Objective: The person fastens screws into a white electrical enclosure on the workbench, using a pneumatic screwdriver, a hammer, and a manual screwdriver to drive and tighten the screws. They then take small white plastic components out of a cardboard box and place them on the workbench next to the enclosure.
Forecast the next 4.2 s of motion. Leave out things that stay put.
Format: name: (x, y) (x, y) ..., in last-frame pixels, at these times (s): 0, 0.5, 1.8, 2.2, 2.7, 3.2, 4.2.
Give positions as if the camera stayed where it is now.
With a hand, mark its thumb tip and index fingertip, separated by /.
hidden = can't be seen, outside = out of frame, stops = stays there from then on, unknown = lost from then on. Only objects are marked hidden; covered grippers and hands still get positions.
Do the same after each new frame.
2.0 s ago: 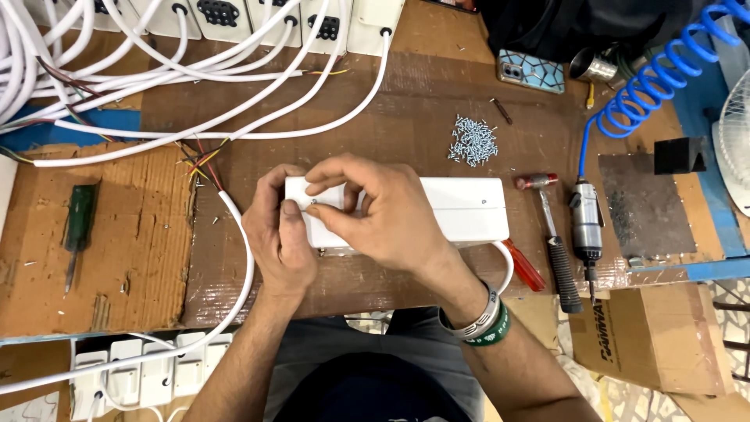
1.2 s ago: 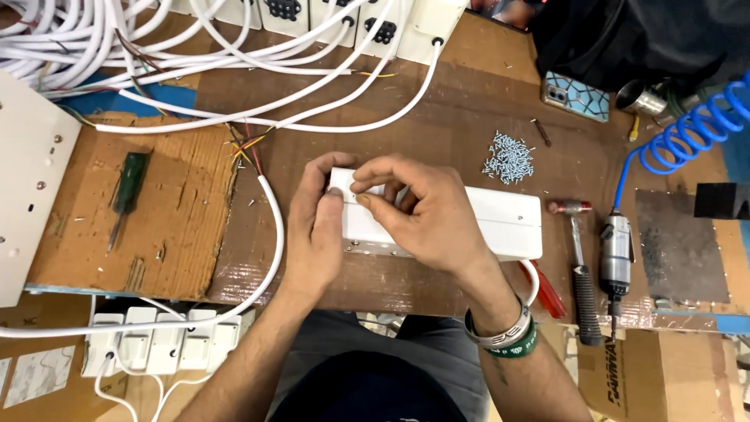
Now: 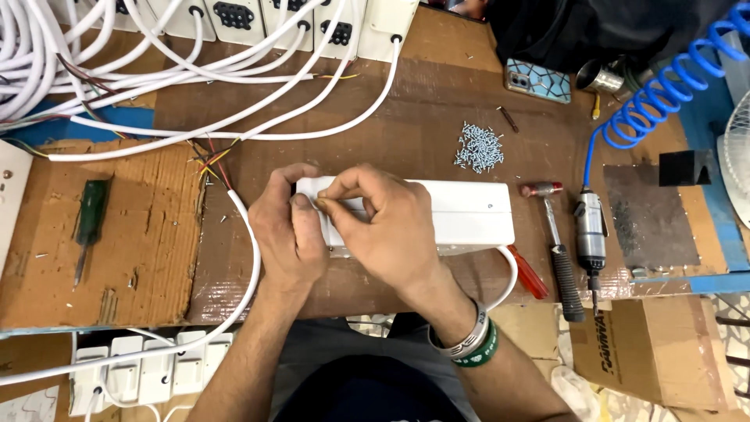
white electrical enclosure: (405, 216) (405, 217) (402, 211) (394, 207) (390, 203) (385, 202) (394, 207)
red-handled screwdriver: (513, 250) (513, 250) (489, 76) (372, 70) (355, 63) (353, 69) (348, 87)
left hand: (300, 197)/(312, 174) (300, 196)/(314, 183) (296, 189)/(308, 188) (295, 190)/(307, 189) (294, 188)/(302, 188) (286, 195)/(299, 185) (324, 191)/(320, 187)
right hand: (324, 201)/(333, 191) (538, 187)/(550, 178) outside/(540, 28) outside/(397, 23) outside/(377, 13) outside/(385, 44) outside

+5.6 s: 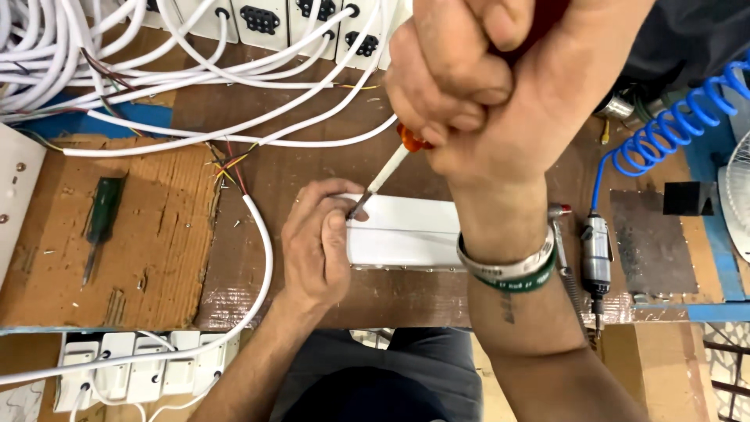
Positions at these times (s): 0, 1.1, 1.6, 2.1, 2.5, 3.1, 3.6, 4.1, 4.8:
white electrical enclosure: (428, 232) (414, 226) (426, 232) (432, 237) (418, 230) stops
red-handled screwdriver: (414, 137) (391, 152) (404, 164) (403, 171) (396, 149) (382, 146) (395, 128) (416, 133) (436, 99)
left hand: (339, 209)/(358, 214) (327, 197)/(353, 207) (333, 201)/(354, 219) (337, 201)/(352, 222) (330, 200)/(352, 216) (330, 200)/(352, 218) (330, 200)/(346, 219) (324, 202)/(346, 209) (322, 200)/(344, 203)
right hand: outside/(521, 58) outside/(468, 58) (622, 71)/(540, 139) (560, 5)/(467, 83) (533, 47)/(447, 114) (487, 18)/(446, 110) outside/(430, 67) outside/(527, 49) outside/(546, 20)

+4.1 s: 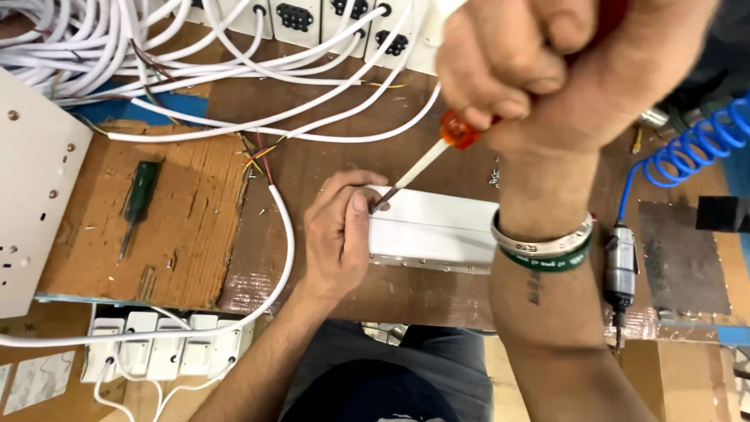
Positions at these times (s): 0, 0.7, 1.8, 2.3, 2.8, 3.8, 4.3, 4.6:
red-handled screwdriver: (459, 129) (478, 98) (465, 137) (453, 132) (465, 146) (446, 177) (440, 160) (457, 118)
right hand: outside/(580, 49) outside/(597, 23) (608, 9)/(570, 68) outside/(517, 53) outside/(563, 99) (643, 36)/(601, 113) outside/(537, 22) outside/(526, 89)

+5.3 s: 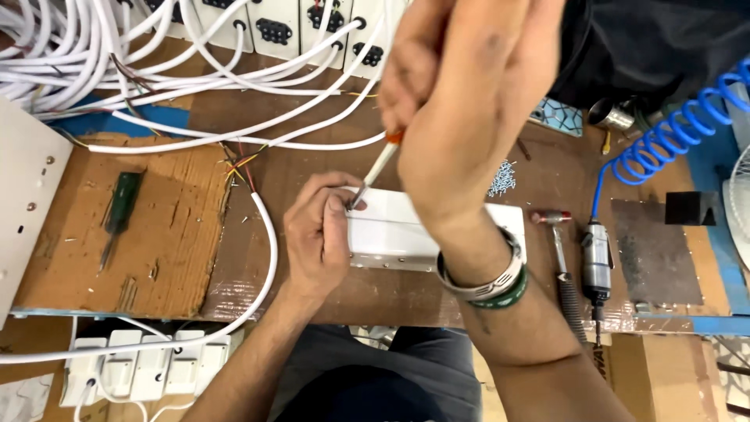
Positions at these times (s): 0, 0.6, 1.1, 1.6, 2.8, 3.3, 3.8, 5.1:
white electrical enclosure: (422, 232) (422, 235) (429, 231) (425, 230) (441, 220) (422, 206) (419, 214) (420, 202)
red-handled screwdriver: (396, 136) (404, 135) (398, 141) (386, 128) hidden hidden hidden (379, 73)
small silver screw: (349, 209) (349, 211) (350, 209) (349, 206) (367, 189) (342, 171) (342, 181) (344, 173)
left hand: (337, 196)/(358, 205) (334, 198)/(356, 207) (336, 195)/(355, 205) (335, 195)/(356, 202) (353, 175)/(372, 185) (323, 161)/(346, 172) (329, 169)/(349, 179) (332, 162)/(352, 171)
right hand: outside/(441, 63) outside/(441, 70) outside/(437, 98) outside/(405, 99) unknown

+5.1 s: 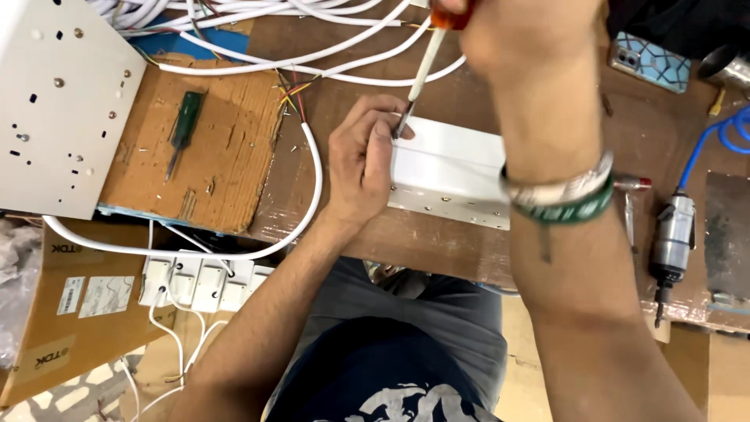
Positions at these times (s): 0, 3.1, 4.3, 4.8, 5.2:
white electrical enclosure: (478, 176) (480, 185) (481, 187) (474, 187) (480, 191)
red-handled screwdriver: (448, 16) (438, 60) (449, 36) (421, 78) (594, 96)
small silver screw: (395, 136) (396, 151) (395, 148) (394, 152) (401, 156)
left hand: (382, 122)/(404, 134) (377, 135)/(400, 146) stops
right hand: (478, 21)/(466, 55) outside/(518, 38) outside/(483, 20) outside/(433, 57) unknown

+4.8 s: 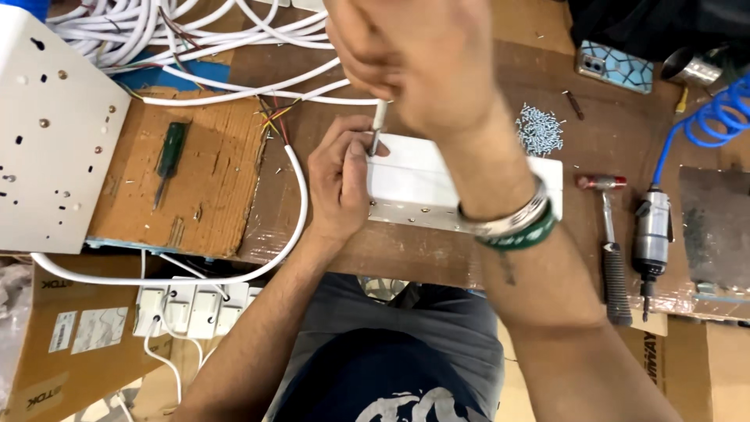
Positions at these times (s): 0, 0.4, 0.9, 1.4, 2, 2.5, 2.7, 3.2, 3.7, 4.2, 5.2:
white electrical enclosure: (451, 185) (458, 189) (449, 190) (464, 194) (461, 193) (458, 189) (458, 193) (463, 201) (472, 214) (478, 213) (431, 281)
red-handled screwdriver: (387, 84) (543, 93) (700, 101) (678, 94) (666, 114) (662, 119) (669, 121) outside (646, 255) (582, 254) (585, 246)
small silver screw: (371, 154) (380, 158) (388, 162) (388, 162) (388, 162) (388, 162) (388, 162) (388, 162) hidden hidden hidden
left hand: (357, 143)/(379, 151) (361, 141)/(382, 148) (553, 230)/(559, 159) (572, 185)/(567, 178) (570, 185)/(565, 179) (566, 184)/(563, 176) (569, 186)/(563, 179) (532, 198)/(521, 169) (399, 166)/(404, 159) (393, 161)/(405, 157) (356, 265)/(331, 235)

